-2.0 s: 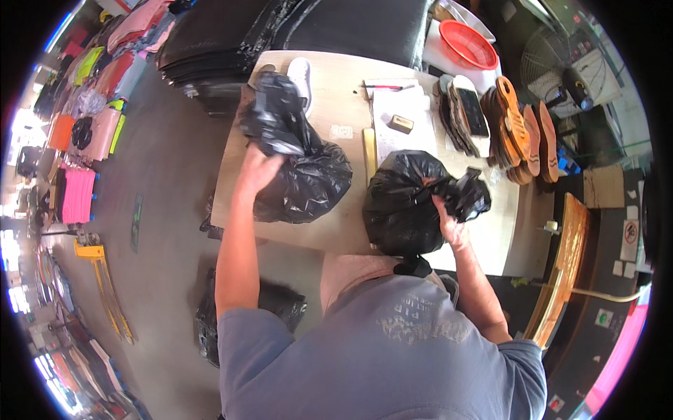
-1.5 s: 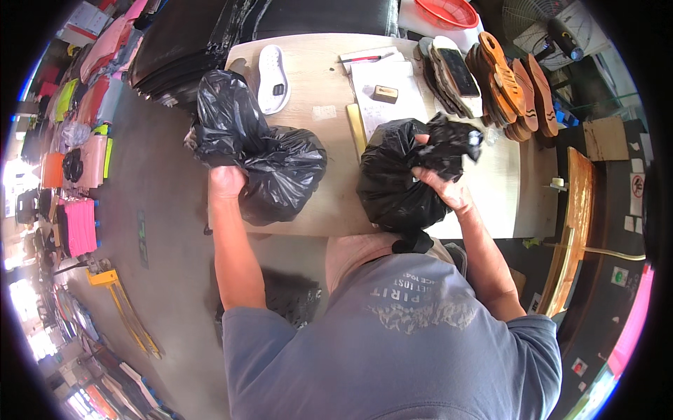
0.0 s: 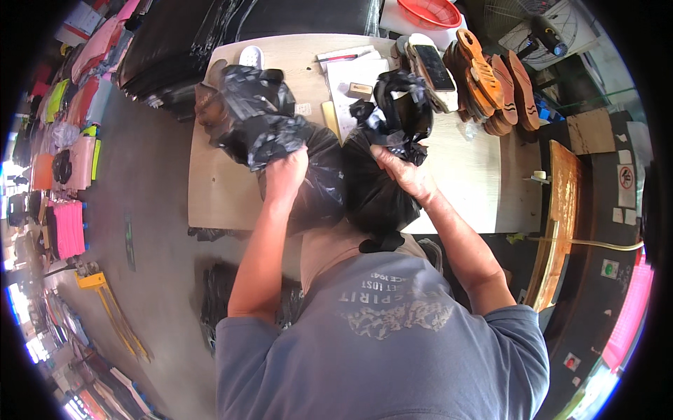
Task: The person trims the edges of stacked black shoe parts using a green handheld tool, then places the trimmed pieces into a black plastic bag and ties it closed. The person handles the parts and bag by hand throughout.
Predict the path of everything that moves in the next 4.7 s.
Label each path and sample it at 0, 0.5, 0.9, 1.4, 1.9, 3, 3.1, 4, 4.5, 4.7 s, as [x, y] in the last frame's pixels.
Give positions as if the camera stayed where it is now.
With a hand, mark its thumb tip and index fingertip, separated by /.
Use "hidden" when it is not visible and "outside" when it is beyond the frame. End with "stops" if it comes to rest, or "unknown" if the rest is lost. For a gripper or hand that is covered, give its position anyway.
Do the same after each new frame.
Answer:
filled black plastic bag: [307, 178] [301, 181] [289, 169] [300, 186] [288, 167] [293, 169] [293, 169] [295, 185] [294, 164] [287, 168]
filled black plastic bag: [379, 187] [381, 193] [381, 191] [375, 188] [388, 167] [380, 182] [380, 183] [380, 164] [381, 161] [380, 178]
left hand: [299, 126]/[299, 135] [309, 147]/[308, 126] [348, 166]/[347, 148] [319, 143]/[323, 150] [339, 169]/[339, 173] [342, 161]/[344, 156] [348, 156]/[336, 159] [358, 159]/[351, 165] [349, 174]/[353, 173] [347, 167]/[347, 160]
right hand: [374, 155]/[374, 155] [363, 171]/[352, 154] [337, 169]/[344, 136] [354, 146]/[360, 129] [334, 144]/[330, 133] [376, 165]/[375, 150] [375, 163]/[380, 151] [336, 196]/[343, 198] [344, 215]/[350, 199] [371, 155]/[364, 154]

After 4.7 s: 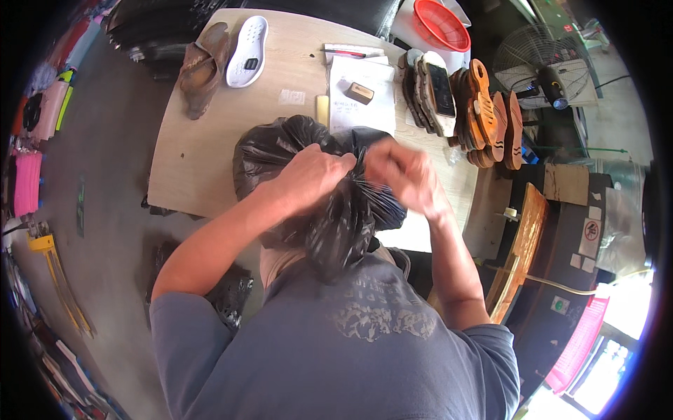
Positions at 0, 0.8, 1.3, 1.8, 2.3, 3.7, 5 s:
filled black plastic bag: [373, 194] [375, 192] [375, 195] [377, 185] [370, 185] [359, 191] [367, 188]
left hand: [339, 174]/[340, 167] [325, 161]/[326, 158] [322, 157]/[334, 127] [329, 166]/[340, 131] [346, 199]/[349, 171] [308, 198]/[322, 197] [338, 154]/[346, 163]
right hand: [372, 170]/[364, 167] [353, 163]/[343, 164] [330, 164]/[347, 174] [344, 164]/[337, 165] [363, 151]/[356, 149] [361, 98]/[359, 117] [366, 125]/[362, 132]

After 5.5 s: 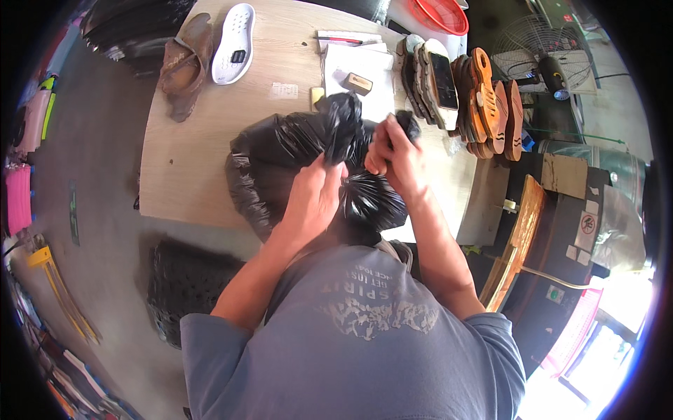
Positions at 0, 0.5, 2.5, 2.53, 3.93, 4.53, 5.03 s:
filled black plastic bag: [369, 191] [383, 167] [384, 155] [384, 155] [384, 155] [386, 158] [375, 189]
left hand: [339, 166]/[341, 173] [363, 198]/[370, 186] [353, 206]/[355, 167] [352, 206]/[355, 166] [331, 189]/[340, 156] [333, 202]/[342, 163] [348, 211]/[351, 173]
right hand: [385, 118]/[379, 139] [355, 206]/[333, 157] [352, 183]/[348, 166] [352, 183]/[348, 166] [347, 170]/[348, 159] [349, 171]/[348, 160] [350, 171]/[345, 164]

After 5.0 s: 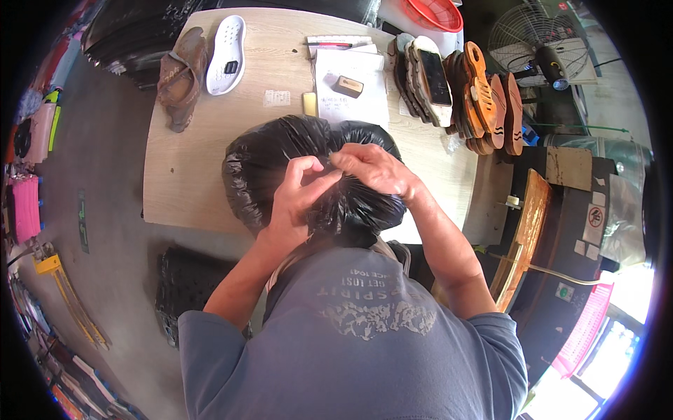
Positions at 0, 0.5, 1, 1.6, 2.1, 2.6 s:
filled black plastic bag: [265, 166] [266, 166] [268, 168] [266, 164] [286, 148] [287, 149]
filled black plastic bag: [365, 189] [370, 167] [374, 175] [356, 184] [353, 184] [336, 182]
left hand: [338, 212]/[339, 173] [333, 216]/[345, 190] [318, 215]/[342, 187] [325, 173]/[330, 166] [320, 176]/[327, 169] [295, 187]/[297, 180]
right hand: [339, 172]/[335, 166] [330, 163]/[336, 163] [331, 152]/[335, 152] [402, 189]/[383, 184] [389, 193]/[370, 189] [375, 198]/[355, 191]

